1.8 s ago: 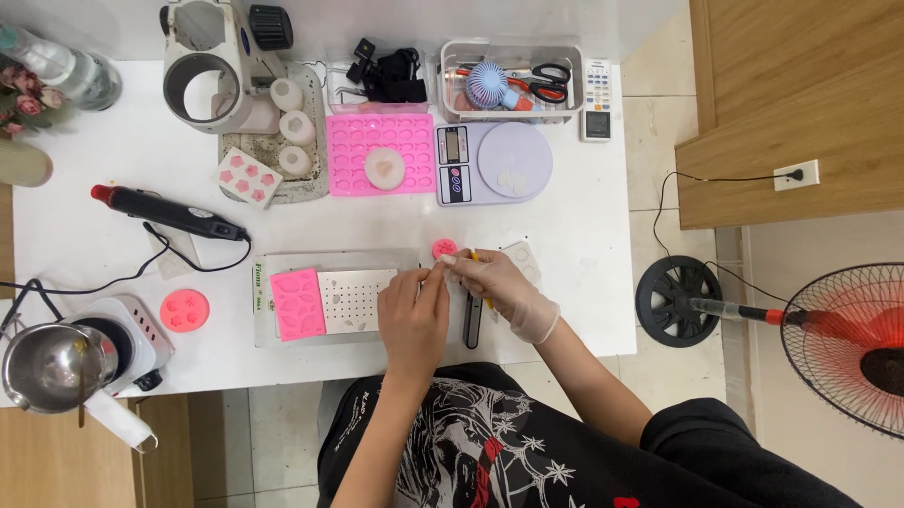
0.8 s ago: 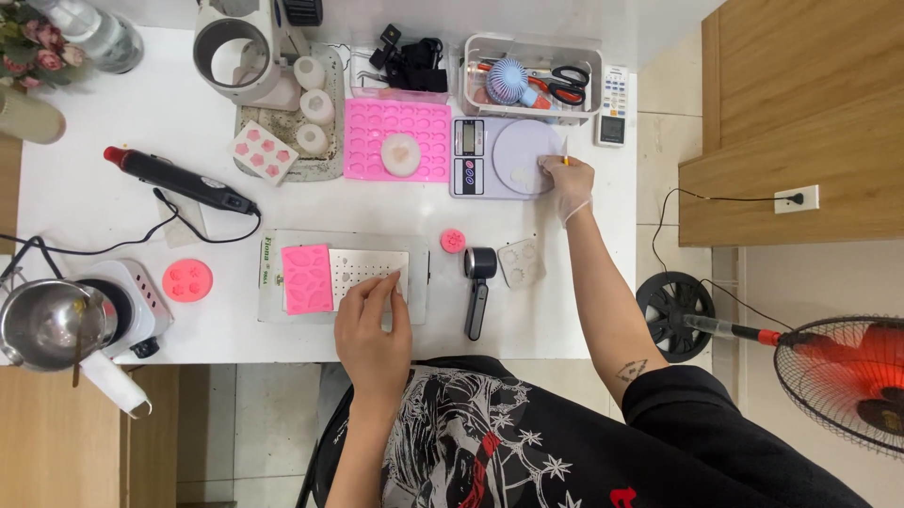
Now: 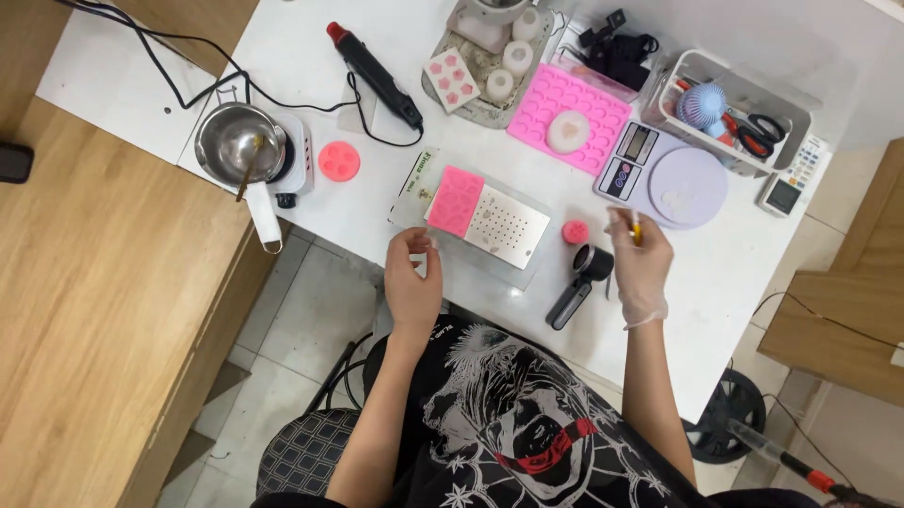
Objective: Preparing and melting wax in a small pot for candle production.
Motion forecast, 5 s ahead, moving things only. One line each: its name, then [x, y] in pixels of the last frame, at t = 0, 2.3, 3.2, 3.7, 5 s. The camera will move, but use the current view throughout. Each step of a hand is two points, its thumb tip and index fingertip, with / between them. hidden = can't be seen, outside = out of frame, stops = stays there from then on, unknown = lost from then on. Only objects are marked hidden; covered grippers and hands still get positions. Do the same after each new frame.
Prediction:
yellow-handled craft knife: [637, 231] [466, 145] [358, 167] [307, 143] [268, 143]
small white wax piece: [613, 216] [419, 132] [319, 155] [276, 141] [243, 124]
right hand: [622, 215]/[623, 208] [431, 136]/[426, 138] [332, 152]/[333, 167] [277, 133]/[283, 144] [254, 130]/[277, 164]

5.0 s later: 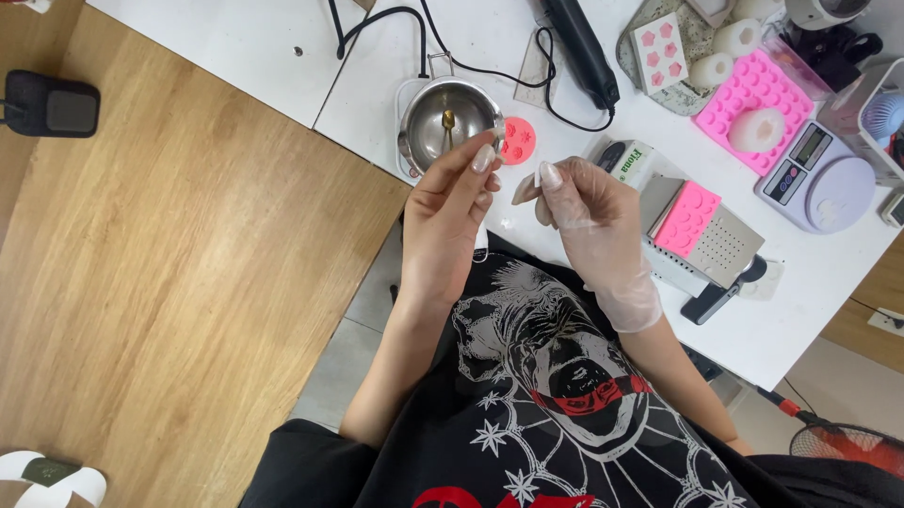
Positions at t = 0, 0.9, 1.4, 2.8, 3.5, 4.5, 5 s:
yellow-handled craft knife: [542, 183] [581, 191] [579, 190] [577, 196] [575, 197] [576, 198] [552, 183]
small white wax piece: [496, 145] [522, 170] [526, 171] [518, 172] [517, 171] [516, 172] [502, 163]
left hand: [479, 166]/[488, 136] [495, 171]/[510, 156] [501, 175]/[518, 159] [492, 173]/[510, 160] [493, 168]/[513, 156] [492, 171]/[511, 160] [480, 164]/[495, 148]
right hand: [548, 174]/[530, 201] [540, 189]/[548, 146] [539, 189]/[545, 147] [536, 182]/[534, 154] [537, 182]/[535, 161] [535, 185]/[533, 163] [519, 168]/[522, 140]

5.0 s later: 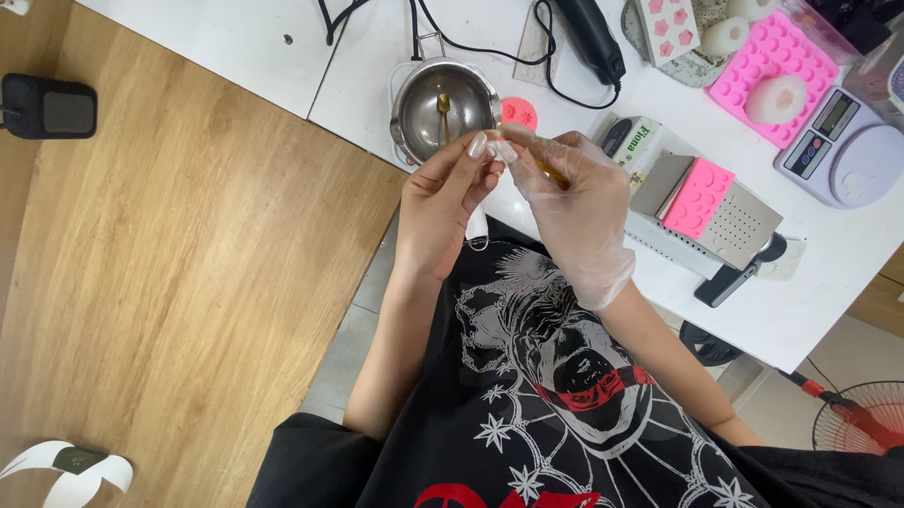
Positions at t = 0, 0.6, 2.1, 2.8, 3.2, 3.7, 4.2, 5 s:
yellow-handled craft knife: [547, 168] [530, 154] [526, 146] [538, 146] [530, 143] [531, 146] [532, 135] [514, 124]
small white wax piece: [496, 148] [468, 142] [484, 132] [482, 135] [486, 149] [481, 153] [482, 129] [460, 127]
left hand: [473, 149]/[489, 132] [452, 144]/[465, 123] [467, 149]/[456, 114] [462, 148]/[444, 117] [474, 162]/[429, 100] [471, 163]/[421, 86] [475, 147]/[474, 127] [444, 133]/[461, 135]
right hand: [512, 152]/[515, 123] [506, 146]/[510, 124] [497, 132]/[504, 157] [497, 143]/[495, 139] [494, 143]/[486, 133] [486, 153]/[481, 147] [492, 128]/[482, 128] [536, 117]/[496, 134]

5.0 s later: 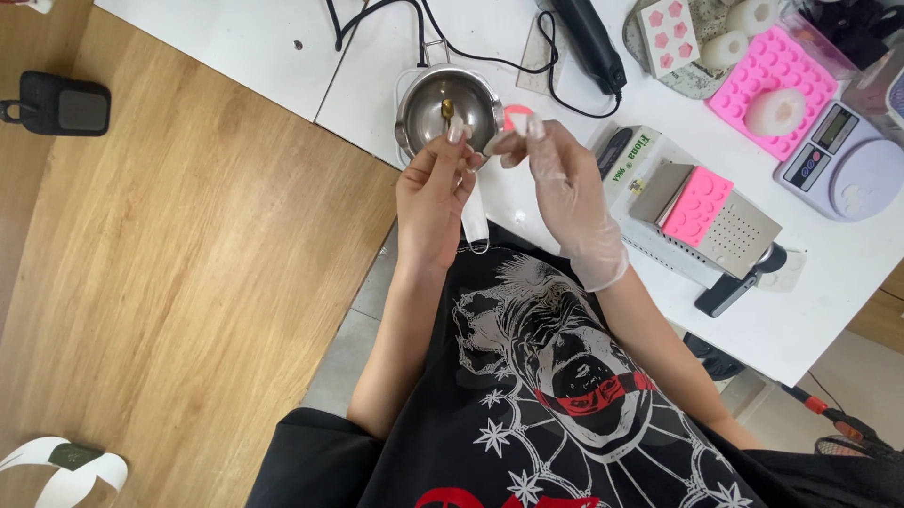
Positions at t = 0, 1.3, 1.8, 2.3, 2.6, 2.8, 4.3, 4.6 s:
yellow-handled craft knife: [520, 130] [503, 152] [501, 151] [497, 149] [495, 147] [495, 147] [492, 139] [490, 138]
small white wax piece: [466, 133] [487, 136] [485, 136] [482, 133] [480, 131] [480, 131] [474, 121] [473, 123]
left hand: [450, 138]/[467, 140] [470, 141]/[482, 145] [467, 140]/[482, 145] [464, 143]/[479, 137] [461, 140]/[475, 132] [460, 140]/[475, 131] [458, 137]/[471, 121] [457, 137]/[471, 125]
right hand: [541, 123]/[501, 140] [510, 153]/[517, 168] [505, 152]/[509, 167] [501, 150]/[503, 169] [499, 148]/[505, 172] [499, 149]/[502, 173] [498, 146]/[493, 173] [495, 147]/[488, 173]

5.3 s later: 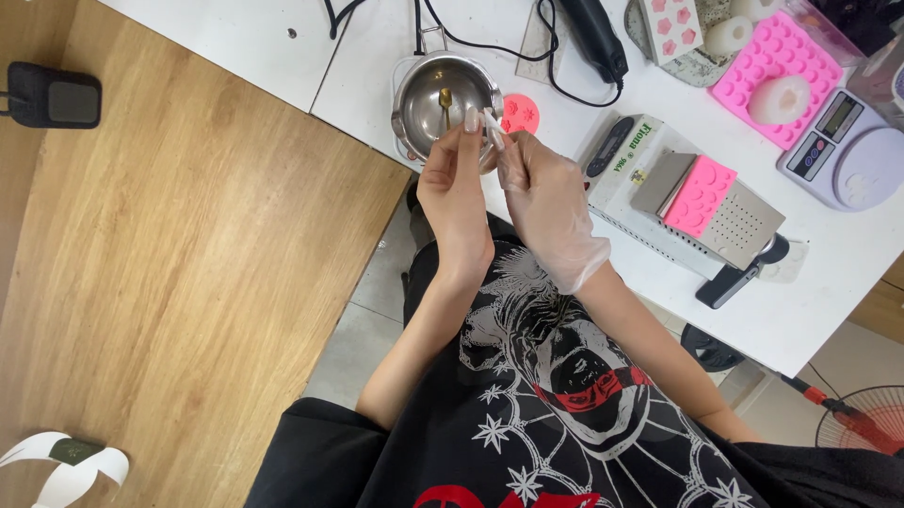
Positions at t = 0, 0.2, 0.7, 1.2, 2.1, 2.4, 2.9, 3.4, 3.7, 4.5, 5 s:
right hand: [501, 141]/[505, 157] [500, 142]/[505, 156] [500, 145]/[505, 152] [507, 140]/[503, 161] [511, 143]/[508, 167] [510, 146]/[507, 168] [507, 152]/[505, 170] [508, 149]/[507, 171] [508, 153]/[505, 171] [505, 159]/[503, 177] [510, 149]/[499, 172]

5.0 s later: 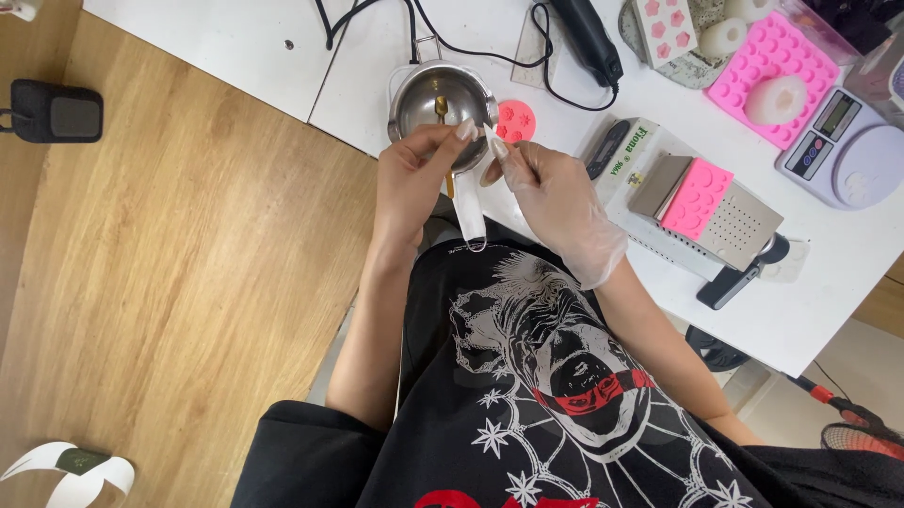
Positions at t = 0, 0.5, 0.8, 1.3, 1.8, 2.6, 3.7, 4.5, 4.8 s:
yellow-handled craft knife: [493, 138] [517, 142] [511, 130] [510, 132] [506, 134] [520, 114] outside [882, 221] [898, 225]
small white wax piece: [476, 130] [469, 123] [467, 128] [461, 126] [460, 128] [489, 111] [900, 237] [860, 211] [870, 218]
left hand: [465, 131]/[473, 136] [454, 128]/[466, 122] [455, 134]/[468, 130] [445, 132]/[464, 130] [445, 137]/[460, 134] [442, 125]/[442, 124] [423, 122]/[404, 126] [347, 152]/[348, 133] [357, 169]/[362, 142]
right hand: [504, 153]/[493, 176] [494, 147]/[493, 156] [478, 147]/[476, 91] [478, 141]/[469, 107] [475, 140]/[474, 114] [494, 120]/[500, 126] [898, 237]/[892, 239] [864, 215]/[861, 213] [872, 219]/[873, 215]

